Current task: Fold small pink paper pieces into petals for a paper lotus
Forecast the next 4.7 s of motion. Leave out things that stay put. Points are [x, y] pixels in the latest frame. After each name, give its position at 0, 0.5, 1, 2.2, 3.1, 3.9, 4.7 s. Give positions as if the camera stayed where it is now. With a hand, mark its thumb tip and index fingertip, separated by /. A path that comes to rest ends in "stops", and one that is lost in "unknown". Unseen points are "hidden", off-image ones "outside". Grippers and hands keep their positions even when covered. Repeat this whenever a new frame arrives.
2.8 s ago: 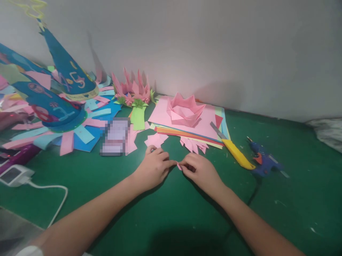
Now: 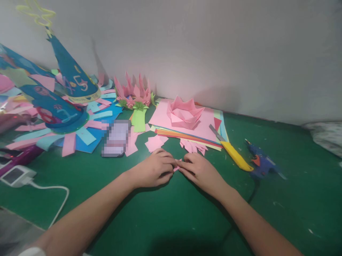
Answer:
left hand: [173, 172]/[175, 176] [173, 172]/[175, 175] [174, 169]/[177, 172] [174, 167]/[173, 170] [175, 165]/[175, 165] [173, 164]/[175, 166] [175, 167]/[176, 169]

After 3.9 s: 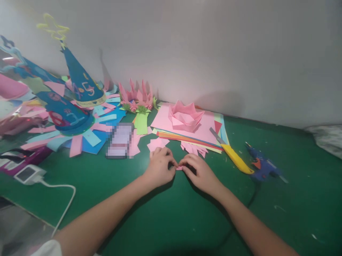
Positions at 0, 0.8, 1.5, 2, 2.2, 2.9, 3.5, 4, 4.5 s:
small pink paper piece: [179, 168] [181, 170] [181, 166] [181, 161] [183, 166] [183, 164] [178, 165] hidden hidden
left hand: [174, 166]/[176, 168] [175, 169]/[176, 171] [180, 166]/[177, 169] [182, 167]/[179, 167] [180, 170]/[178, 172] [183, 164]/[180, 167] [181, 165]/[179, 168] [170, 160]/[176, 160] [159, 151]/[164, 150]
right hand: [183, 166]/[180, 169] [184, 171]/[181, 171] [184, 164]/[181, 168] [181, 165]/[182, 167] [181, 167]/[181, 167] [184, 162]/[184, 166] [184, 168]/[177, 169] [182, 142]/[183, 147] [175, 145]/[179, 148]

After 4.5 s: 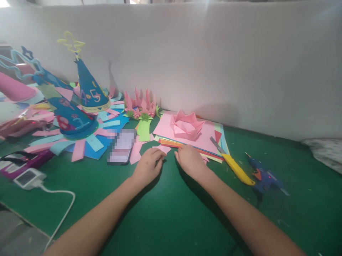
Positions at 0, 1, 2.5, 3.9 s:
small pink paper piece: hidden [162, 156] [180, 179] [174, 174]
left hand: [161, 158]/[166, 157] [161, 155]/[164, 152] [183, 178]/[181, 180] [172, 173]/[177, 175]
right hand: [177, 153]/[180, 156] [178, 172]/[176, 174] [184, 174]/[186, 176] [183, 178]/[176, 177]

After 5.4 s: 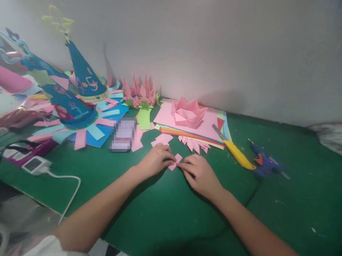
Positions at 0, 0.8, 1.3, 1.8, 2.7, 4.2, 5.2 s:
small pink paper piece: [175, 162] [174, 162] [171, 164] [177, 169] [178, 164] stops
left hand: [174, 163]/[176, 163] [174, 160]/[177, 156] [172, 153]/[175, 152] [178, 163]/[180, 159] [173, 163]/[179, 164] [173, 168]/[175, 167] [173, 167]/[175, 167]

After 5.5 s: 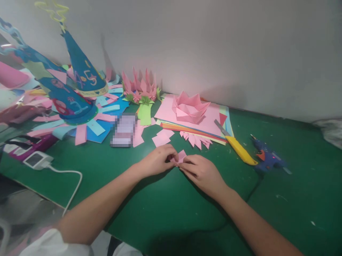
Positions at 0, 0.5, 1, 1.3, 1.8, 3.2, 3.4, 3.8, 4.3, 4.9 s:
small pink paper piece: [181, 158] [182, 159] [183, 163] [185, 163] [186, 164] [186, 166] stops
left hand: [176, 163]/[177, 162] [176, 163]/[178, 166] [178, 160]/[178, 163] [180, 164]/[182, 166] [178, 165]/[183, 167] [177, 162]/[181, 166] [178, 163]/[181, 166] [180, 165]/[182, 166] [179, 164]/[183, 164] [178, 165]/[184, 164]
right hand: [181, 167]/[177, 167] [187, 168]/[185, 174] [185, 159]/[180, 156] [189, 160]/[182, 152] [187, 157]/[182, 153] [187, 161]/[183, 162] [187, 161]/[183, 163] [187, 161]/[183, 164] [191, 161]/[188, 165] [188, 160]/[188, 158]

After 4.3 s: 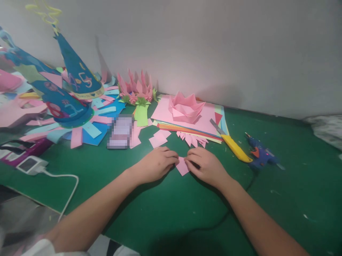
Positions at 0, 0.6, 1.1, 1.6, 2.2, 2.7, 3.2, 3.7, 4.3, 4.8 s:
small pink paper piece: [182, 166] [182, 167] [182, 167] [182, 168] [182, 168] [182, 168] [182, 168] [184, 168] [182, 159] [181, 159]
right hand: [188, 161]/[185, 165] [185, 159]/[184, 158] [185, 161]/[185, 163] [185, 162]/[183, 164] [183, 162]/[183, 166] [183, 162]/[182, 165] [184, 165]/[182, 167] [189, 166]/[189, 170] [186, 162]/[179, 157] [187, 161]/[181, 156]

